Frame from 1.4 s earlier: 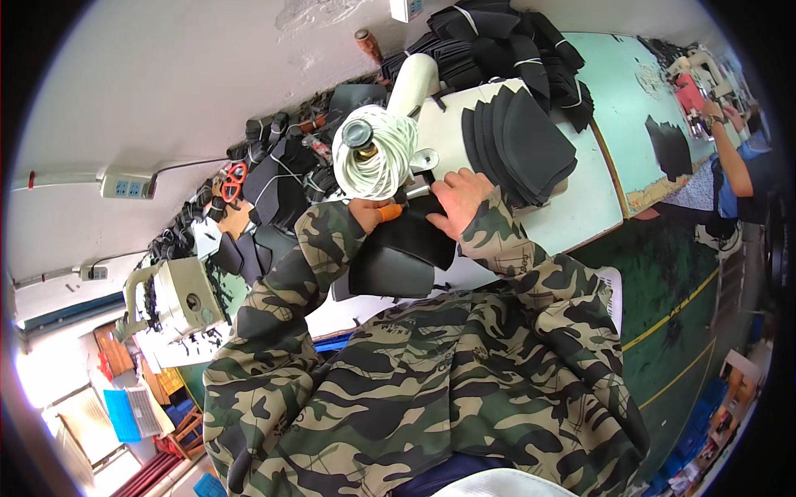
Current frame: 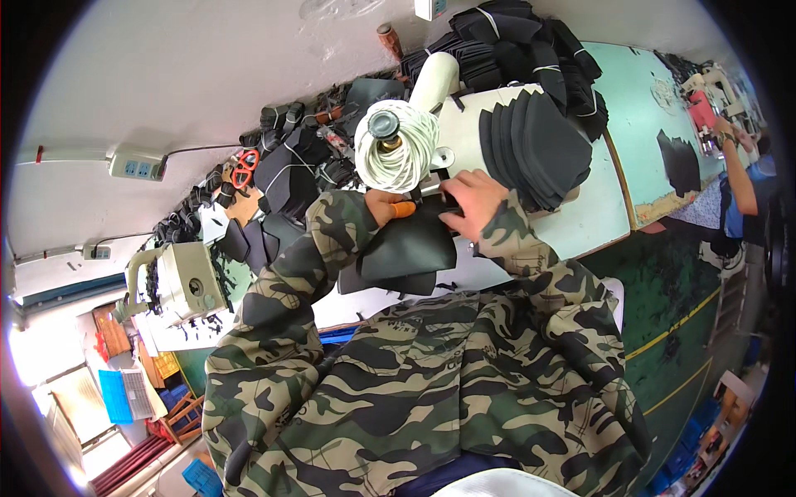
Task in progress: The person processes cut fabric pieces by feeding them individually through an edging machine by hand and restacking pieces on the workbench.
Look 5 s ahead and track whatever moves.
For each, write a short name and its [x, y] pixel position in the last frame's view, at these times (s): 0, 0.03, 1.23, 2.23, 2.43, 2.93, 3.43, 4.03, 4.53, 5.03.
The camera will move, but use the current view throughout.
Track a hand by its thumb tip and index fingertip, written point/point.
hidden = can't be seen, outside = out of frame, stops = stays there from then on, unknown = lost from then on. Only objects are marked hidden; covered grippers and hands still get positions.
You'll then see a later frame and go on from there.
black fabric piece: [408, 283] [408, 283] [416, 275] [422, 234] [440, 232] [571, 125] [555, 140] stops
black fabric piece: hidden hidden hidden hidden hidden hidden [353, 265] [396, 265] [416, 233] [517, 171]
black fabric piece: hidden hidden hidden hidden hidden hidden hidden [399, 308] [399, 276] [400, 288]
left hand: [413, 210]/[409, 214] [414, 209]/[409, 214] [417, 239]/[418, 246] [412, 205]/[412, 209] [408, 201]/[408, 207] [363, 248]/[360, 233] [344, 245]/[352, 237] [392, 232]/[398, 233] [413, 208]/[413, 208] [425, 247]/[423, 252]
right hand: [450, 211]/[450, 191] [447, 211]/[447, 188] [440, 236]/[441, 234] [447, 213]/[449, 196] [468, 224]/[471, 212] [571, 180]/[569, 164] [375, 144]/[373, 109] [423, 235]/[429, 231] [444, 208]/[450, 190] [565, 191]/[566, 177]

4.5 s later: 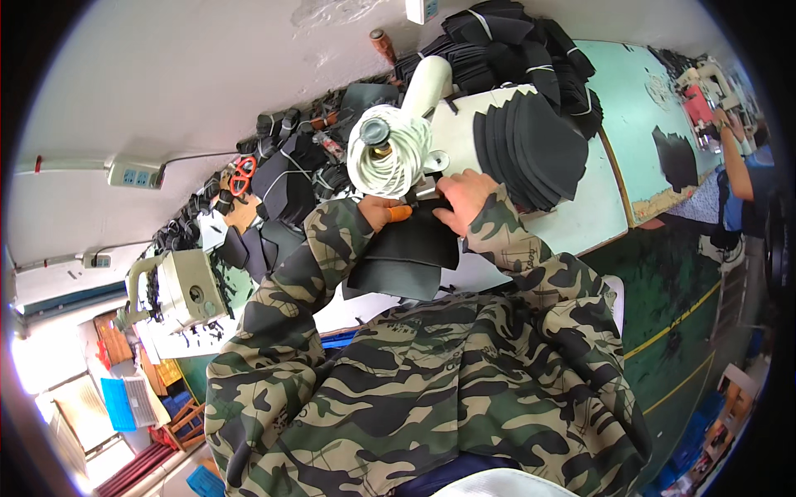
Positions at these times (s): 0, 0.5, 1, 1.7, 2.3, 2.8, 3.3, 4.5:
black fabric piece: [414, 237] [512, 174] [549, 148] [549, 148] hidden hidden hidden hidden
black fabric piece: [398, 280] [399, 292] [411, 285] [417, 240] [545, 152] [553, 147] [553, 147] hidden
black fabric piece: [351, 291] [351, 291] [351, 291] [351, 291] [351, 291] [380, 298] [399, 261] [555, 144]
left hand: [411, 212]/[411, 212] [424, 251]/[421, 256] [418, 251]/[423, 257] [409, 209]/[406, 214] [363, 228]/[349, 223] [381, 289]/[376, 280] [397, 225]/[400, 227] [432, 244]/[438, 243]
right hand: [441, 211]/[446, 194] [561, 192]/[561, 179] [439, 250]/[440, 246] [443, 213]/[443, 195] [580, 184]/[582, 169] [437, 270]/[436, 252] [438, 228]/[441, 225] [570, 184]/[572, 166]

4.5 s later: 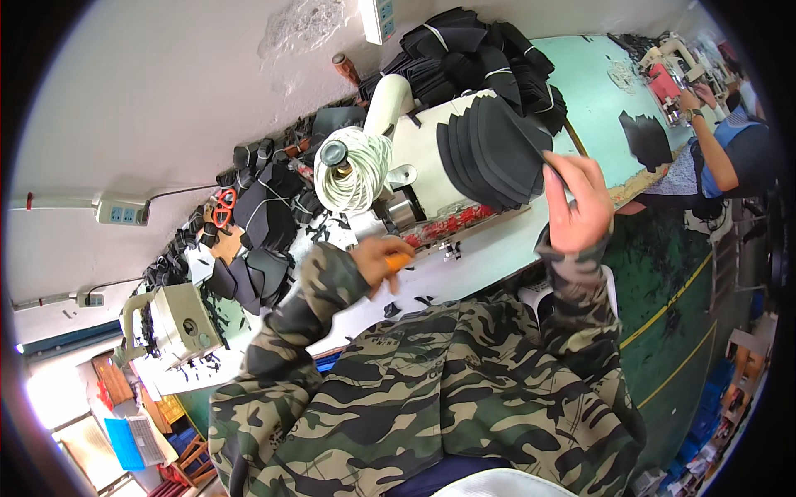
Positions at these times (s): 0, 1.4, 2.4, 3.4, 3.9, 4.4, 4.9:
stack of black fabric pieces: [488, 154] [465, 152] [566, 200] hidden hidden hidden hidden
stack of black fabric pieces: [251, 278] [251, 278] [262, 265] [250, 287] [244, 286] [240, 283] [225, 320]
black fabric scraps: hidden hidden [211, 300] [211, 300] [211, 300] [244, 309] [270, 307]
left hand: [413, 255]/[419, 254] [472, 175]/[431, 125] [244, 288]/[239, 292] [269, 286]/[257, 296] [254, 284]/[236, 286] [262, 313]/[238, 308] [273, 268]/[248, 258]
right hand: [538, 181]/[539, 163] [475, 173]/[481, 138] [554, 231]/[559, 202] [268, 266]/[290, 246] [274, 276]/[276, 251] [286, 260]/[285, 220] [304, 294]/[301, 263]

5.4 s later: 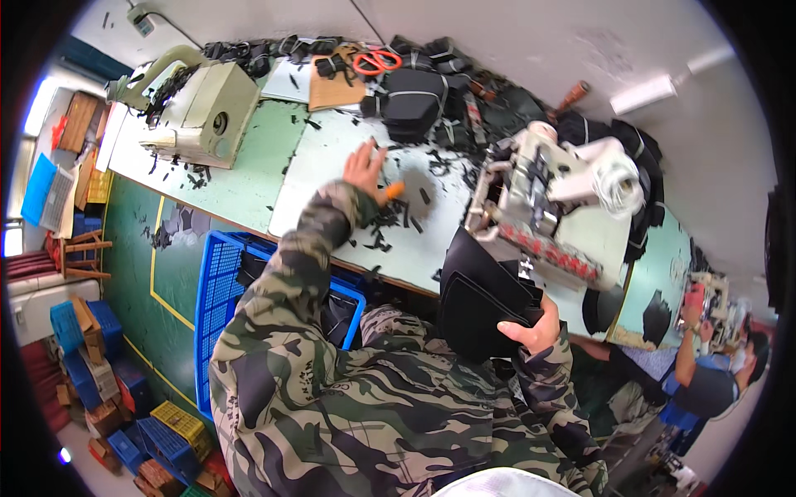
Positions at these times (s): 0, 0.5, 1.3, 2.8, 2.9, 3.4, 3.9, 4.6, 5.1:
stack of black fabric pieces: [485, 302] [577, 358] [520, 363] [597, 212] [607, 214] [629, 257] [610, 208] [594, 220] [572, 237]
black fabric piece: hidden hidden hidden [650, 202] [639, 198] [601, 192] hidden hidden hidden
left hand: [400, 186]/[390, 154] [485, 341]/[488, 318] [489, 363]/[492, 320] [647, 182]/[645, 177] [637, 172]/[633, 168] [595, 175]/[593, 171] [593, 227]/[598, 180] [599, 244]/[612, 198] [582, 259]/[580, 220]
right hand: [505, 324]/[513, 289] [569, 364]/[572, 340] [505, 374]/[507, 341] [595, 227]/[608, 197] [601, 222]/[606, 198] [632, 271]/[629, 259] [610, 243]/[641, 208] [587, 242]/[614, 210] [614, 199]/[634, 192]

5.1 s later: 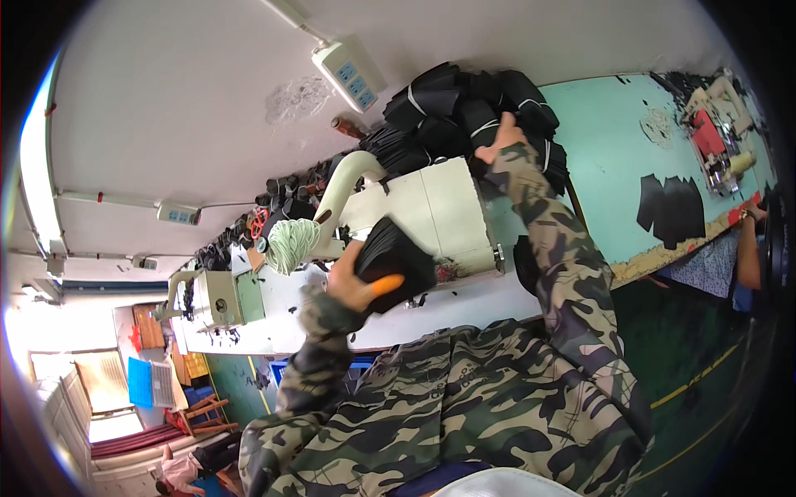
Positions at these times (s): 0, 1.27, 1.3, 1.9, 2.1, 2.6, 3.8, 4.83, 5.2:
stack of black fabric pieces: [394, 262] [335, 306] stops
left hand: [397, 282]/[376, 250] [350, 283]/[343, 261] [348, 273]/[341, 251] [335, 280]/[335, 277] [338, 356]/[338, 356] [329, 253]/[330, 246] [354, 254]/[351, 249] [348, 230]/[355, 230] [346, 230]/[355, 232]
right hand: [484, 152]/[509, 117] [439, 295]/[448, 291] [441, 294]/[449, 290] [437, 290]/[447, 288] [436, 291]/[446, 296] [429, 294]/[437, 298] [439, 291]/[448, 297] [424, 296]/[432, 299] [424, 297]/[432, 300]

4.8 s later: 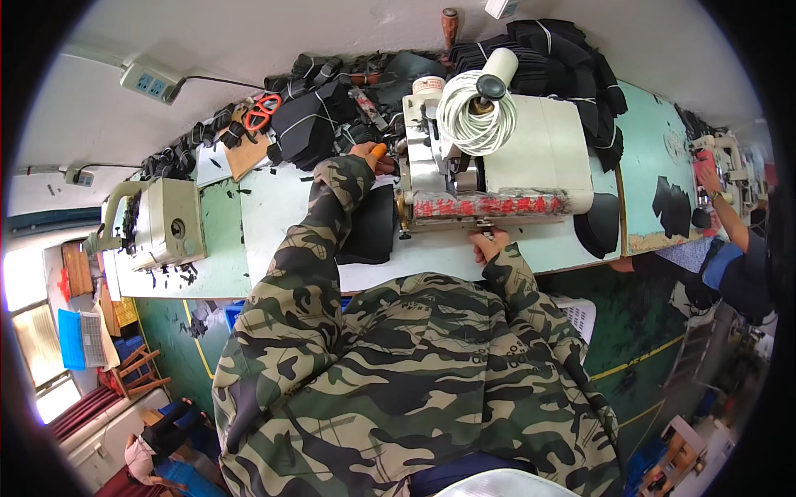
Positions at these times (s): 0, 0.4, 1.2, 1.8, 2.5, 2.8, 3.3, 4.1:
black fabric piece: hidden hidden hidden hidden [412, 252] [409, 232] [404, 225] [478, 219]
left hand: [380, 144]/[385, 147] [378, 143]/[384, 149] [377, 147]/[382, 149] [368, 198]/[360, 180] [409, 242]/[411, 242] [411, 208]/[416, 210] [411, 200]/[410, 205] [430, 184]/[429, 197]
right hand: [471, 233]/[474, 238] [470, 234]/[473, 239] [470, 235]/[472, 239] [470, 235]/[472, 238] [450, 238]/[451, 240] [451, 216]/[454, 217] [477, 190]/[480, 186] [499, 226]/[500, 202]

